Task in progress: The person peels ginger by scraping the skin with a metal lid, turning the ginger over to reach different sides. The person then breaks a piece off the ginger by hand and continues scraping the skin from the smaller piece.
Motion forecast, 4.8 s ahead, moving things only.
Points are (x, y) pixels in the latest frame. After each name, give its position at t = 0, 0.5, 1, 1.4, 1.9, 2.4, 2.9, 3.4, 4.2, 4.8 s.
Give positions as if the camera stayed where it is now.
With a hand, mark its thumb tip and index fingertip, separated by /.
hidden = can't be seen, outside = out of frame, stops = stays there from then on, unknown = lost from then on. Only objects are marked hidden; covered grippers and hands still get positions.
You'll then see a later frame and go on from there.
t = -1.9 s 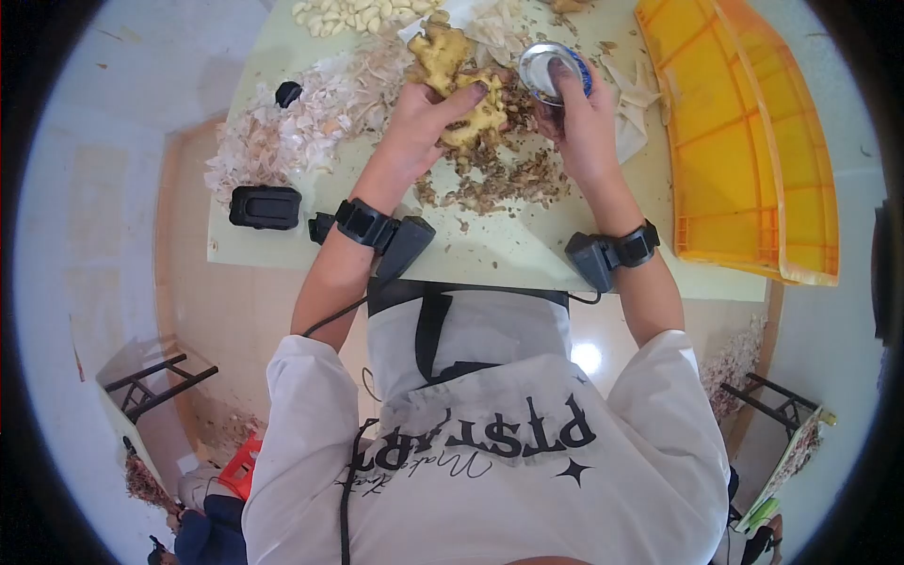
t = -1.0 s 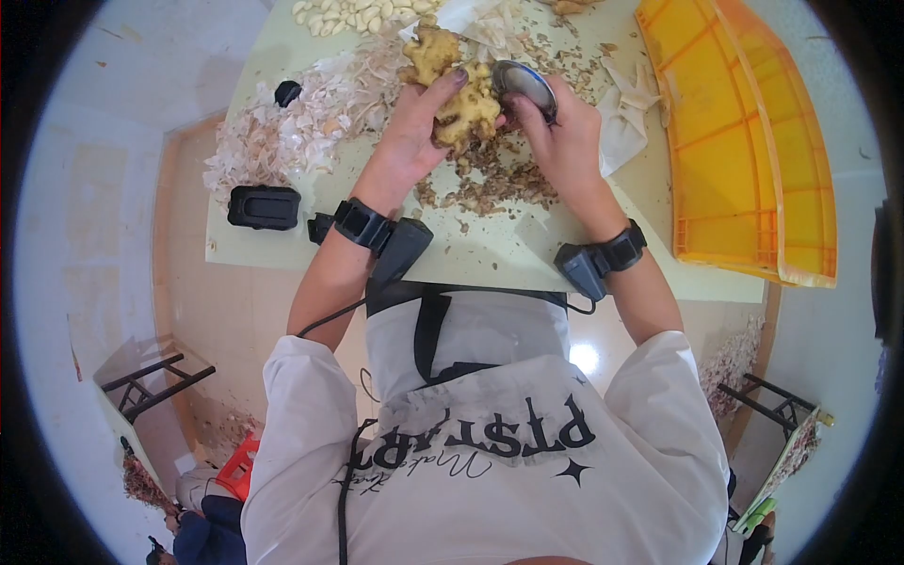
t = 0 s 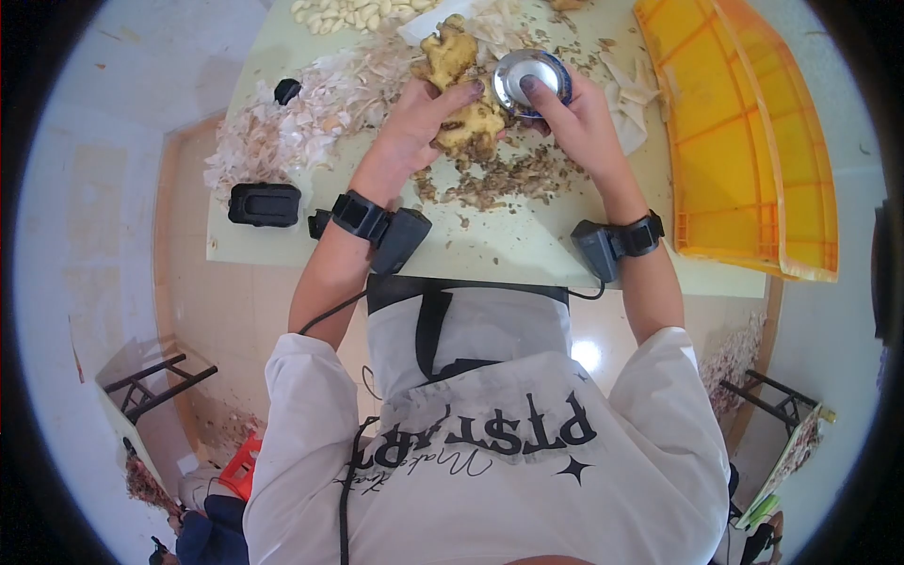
large knobby ginger root: (460, 86) (452, 80) (455, 81) (446, 76) (424, 66) (422, 71) (418, 68) (410, 69) stops
round metal lid with blue rim: (533, 83) (526, 80) (525, 81) (534, 67) (508, 82) (497, 87) (499, 88) (493, 93) (491, 94) (481, 96)
left hand: (475, 84)/(475, 68) (458, 71)/(469, 62) (476, 90)/(468, 64) (463, 69)/(464, 56) (426, 49)/(431, 39) (436, 56)/(443, 47) (430, 52)/(439, 43) (410, 51)/(436, 42) (408, 49)/(429, 41) (427, 55)/(404, 38)
right hand: (528, 85)/(516, 76) (515, 89)/(514, 76) (520, 81)/(513, 77) (537, 75)/(538, 59) (515, 104)/(506, 84) (497, 104)/(510, 97) (496, 106)/(512, 100) (483, 107)/(511, 110) (483, 106)/(505, 106) (472, 113)/(492, 110)

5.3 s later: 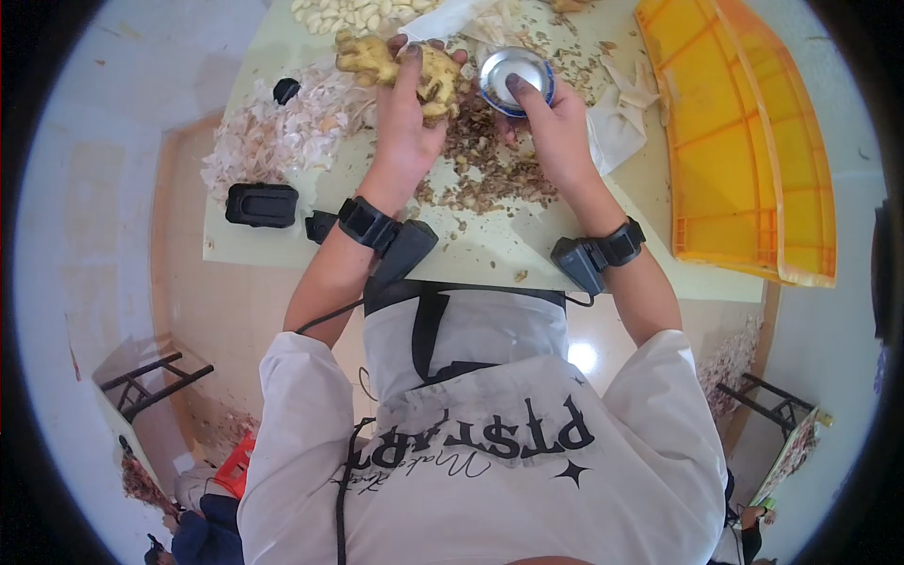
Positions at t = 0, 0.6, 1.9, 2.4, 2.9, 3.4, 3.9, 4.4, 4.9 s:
round metal lid with blue rim: (516, 81) (499, 89) (480, 105) (495, 93) (476, 105) (490, 94) (461, 117) (449, 127) (479, 103)
left hand: (412, 52)/(410, 41) (424, 53)/(419, 43) (417, 59)/(439, 58) (399, 50)/(423, 51) (420, 56)/(434, 56) (412, 51)/(439, 52) (393, 46)/(427, 51) (387, 52)/(417, 59) (393, 45)/(421, 44)
right hand: (502, 85)/(489, 90) (493, 100)/(516, 102) (479, 120)/(493, 107) (487, 107)/(500, 98) (474, 126)/(493, 115) (487, 112)/(505, 103) (459, 138)/(484, 129) (454, 145)/(468, 134) (478, 119)/(500, 116)

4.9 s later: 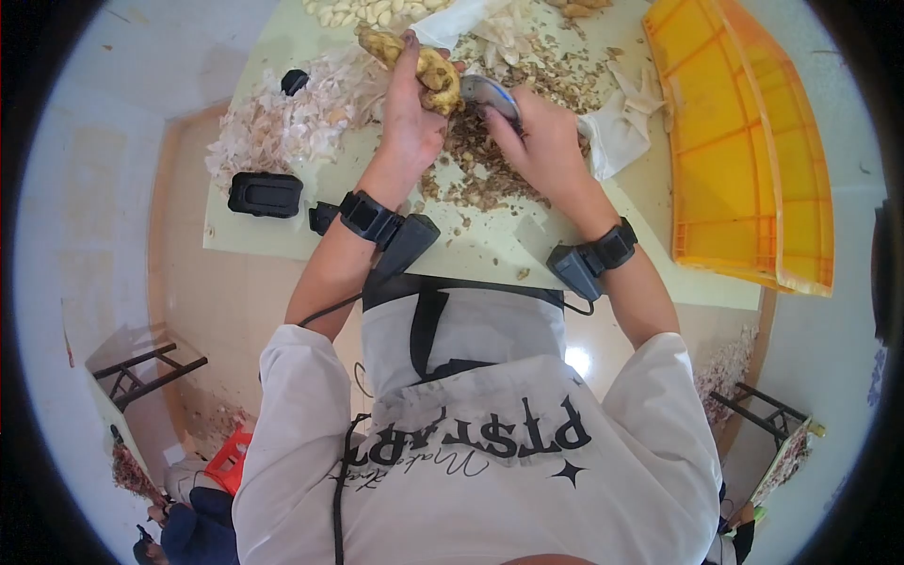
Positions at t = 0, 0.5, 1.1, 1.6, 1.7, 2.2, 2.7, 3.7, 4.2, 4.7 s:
large knobby ginger root: (415, 65) (417, 62) (452, 51) (468, 64) (472, 66) (479, 86) (483, 87) (482, 92) (479, 86) (484, 97)
round metal lid with blue rim: (489, 100) (475, 116) (542, 77) (544, 76) (545, 76) (550, 70) (540, 74) (567, 74) (516, 99) (549, 69)
left hand: (407, 39)/(433, 40) (420, 44)/(430, 38) (456, 55)/(459, 39) (471, 61)/(460, 35) (468, 58)/(468, 37) (468, 69)/(476, 35) (480, 75)/(481, 34) (473, 82)/(486, 40) (474, 81)/(487, 37) (494, 92)/(491, 41)
right hand: (488, 117)/(509, 115) (476, 137)/(497, 129) (534, 85)/(546, 85) (536, 84)/(547, 75) (538, 85)/(547, 75) (548, 81)/(556, 70) (538, 86)/(547, 83) (558, 87)/(562, 75) (516, 118)/(524, 100) (540, 79)/(556, 85)

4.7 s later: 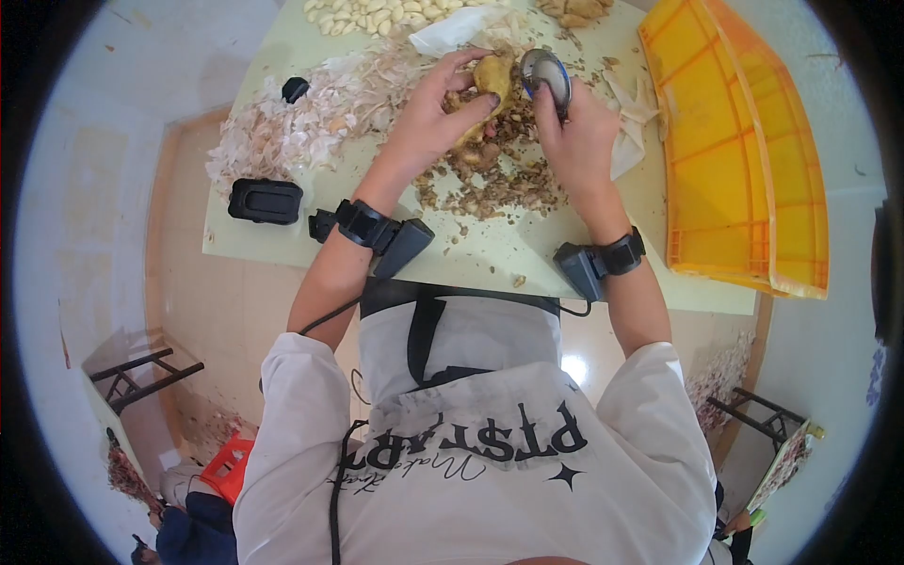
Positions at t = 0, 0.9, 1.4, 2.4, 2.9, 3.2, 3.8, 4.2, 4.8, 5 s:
large knobby ginger root: (482, 107) (487, 104) (489, 101) (477, 93) (465, 84) (465, 83) (474, 95) (474, 99) (474, 98) (479, 121)
round metal lid with blue rim: (545, 81) (569, 78) (540, 83) (555, 74) (532, 81) (515, 91) (512, 100) (518, 100) (503, 94) (512, 95)
left hand: (492, 103)/(488, 53) (499, 98)/(489, 49) (498, 99)/(485, 50) (477, 82)/(469, 43) (431, 56)/(456, 34) (429, 52)/(455, 31) (441, 53)/(486, 39) (450, 55)/(489, 44) (448, 61)/(485, 45) (470, 70)/(494, 54)
right hand: (536, 90)/(552, 96) (570, 75)/(551, 86) (530, 92)/(546, 101) (547, 81)/(549, 77) (528, 93)/(538, 93) (513, 102)/(519, 92) (510, 105)/(521, 108) (527, 94)/(513, 96) (505, 112)/(519, 104) (508, 106)/(522, 107)

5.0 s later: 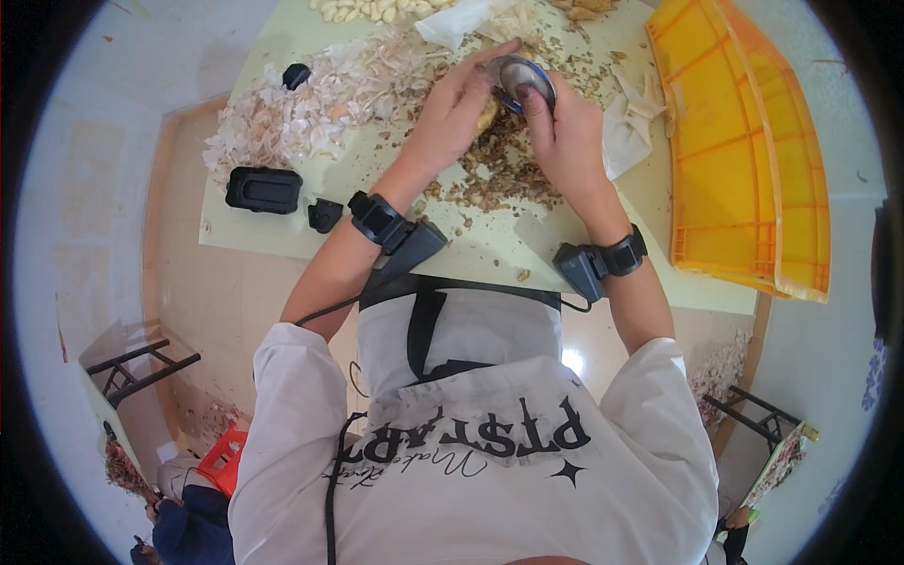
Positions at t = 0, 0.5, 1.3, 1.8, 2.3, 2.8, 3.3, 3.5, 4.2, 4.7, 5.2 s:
large knobby ginger root: (487, 110) (482, 89) (493, 83) (458, 74) (446, 71) (440, 72) (452, 69) (445, 69) (427, 69) (434, 66) (438, 68)
round metal lid with blue rim: (521, 85) (516, 86) (529, 94) (541, 86) (532, 94) (495, 102) (489, 115) (513, 101) (492, 105) (471, 117) (486, 109)
left hand: (480, 57)/(503, 42) (467, 51)/(498, 30) (494, 74)/(517, 49) (419, 40)/(459, 30) (398, 35)/(454, 25) (416, 42)/(444, 35) (437, 44)/(450, 41) (420, 36)/(453, 31) (387, 42)/(434, 28) (409, 43)/(442, 43) (406, 39)/(439, 32)
right hand: (517, 96)/(531, 97) (515, 97)/(535, 100) (534, 88)/(527, 92) (536, 83)/(535, 83) (523, 96)/(528, 86) (487, 117)/(510, 114) (483, 118)/(494, 112) (507, 100)/(519, 97) (483, 118)/(502, 115) (463, 130)/(483, 122) (481, 113)/(498, 104)

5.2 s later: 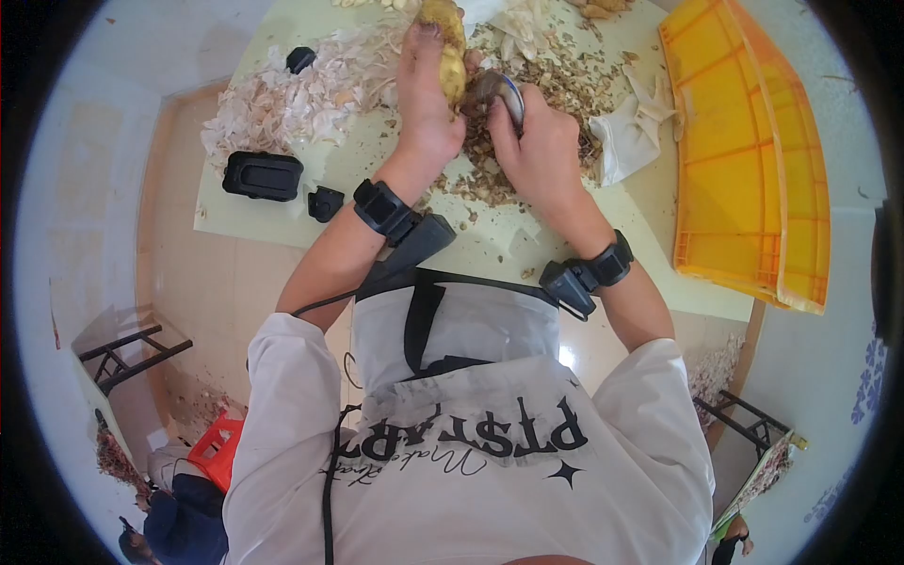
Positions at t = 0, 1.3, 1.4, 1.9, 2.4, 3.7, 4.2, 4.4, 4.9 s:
large knobby ginger root: (451, 56) (443, 60) (447, 60) (467, 55) (476, 58) (466, 57) (480, 57) stops
round metal lid with blue rim: (499, 102) (514, 96) (513, 94) (511, 92) (543, 90) (506, 83) (533, 92) (563, 84) (523, 77)
left hand: (420, 25)/(454, 20) (404, 24)/(443, 18) (408, 26)/(444, 20) (484, 44)/(464, 8) (480, 43)/(466, 8) (467, 39)/(455, 8) (496, 44)/(487, 8) (487, 44)/(480, 12) (487, 39)/(474, 9)
right hand: (493, 105)/(510, 97) (509, 96)/(517, 99) (505, 98)/(522, 103) (501, 101)/(521, 100) (539, 81)/(522, 94) (505, 99)/(527, 100) (533, 85)/(525, 95) (567, 75)/(549, 87) (514, 92)/(537, 92)

